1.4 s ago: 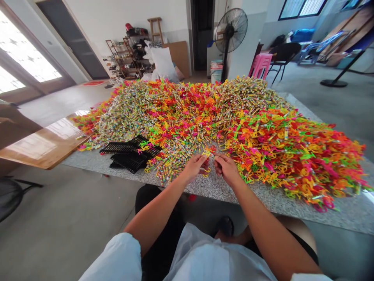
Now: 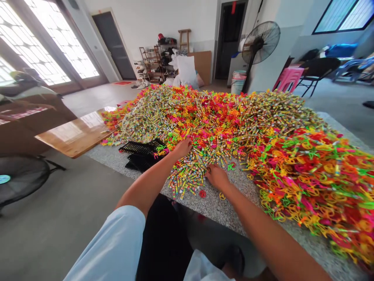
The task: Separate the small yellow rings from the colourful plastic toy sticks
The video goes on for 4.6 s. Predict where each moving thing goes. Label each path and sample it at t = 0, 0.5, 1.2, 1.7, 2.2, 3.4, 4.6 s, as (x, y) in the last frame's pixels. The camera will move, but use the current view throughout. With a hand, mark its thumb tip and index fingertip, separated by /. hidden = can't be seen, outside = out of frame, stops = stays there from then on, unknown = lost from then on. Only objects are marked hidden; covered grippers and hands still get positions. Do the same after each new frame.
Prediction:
striped toy stick: hidden (233, 177) (226, 175) (228, 174) (230, 180) (246, 180) hidden
green plastic ring: hidden hidden (220, 176) (218, 171) (222, 171) (237, 174) hidden
pink plastic ring: hidden (191, 145) (208, 165) (208, 169) (211, 169) (212, 168) (209, 168)
left hand: (192, 146)/(193, 144) (200, 146)/(199, 149) (221, 169)/(221, 170) (221, 176)/(219, 176) (225, 178)/(223, 180) (227, 174)/(226, 178) (216, 191)/(212, 187)
right hand: (209, 170)/(209, 168) (235, 180)/(233, 179) (225, 179)/(228, 178) (228, 180)/(229, 178) (233, 185)/(230, 178) (250, 184)/(244, 177) (222, 176)/(223, 169)

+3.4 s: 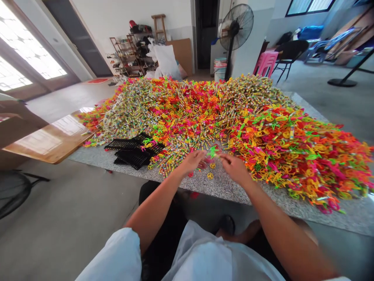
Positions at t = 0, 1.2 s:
left hand: (204, 153)/(205, 157) (200, 171)/(197, 169)
right hand: (223, 157)/(219, 153) (205, 158)/(206, 152)

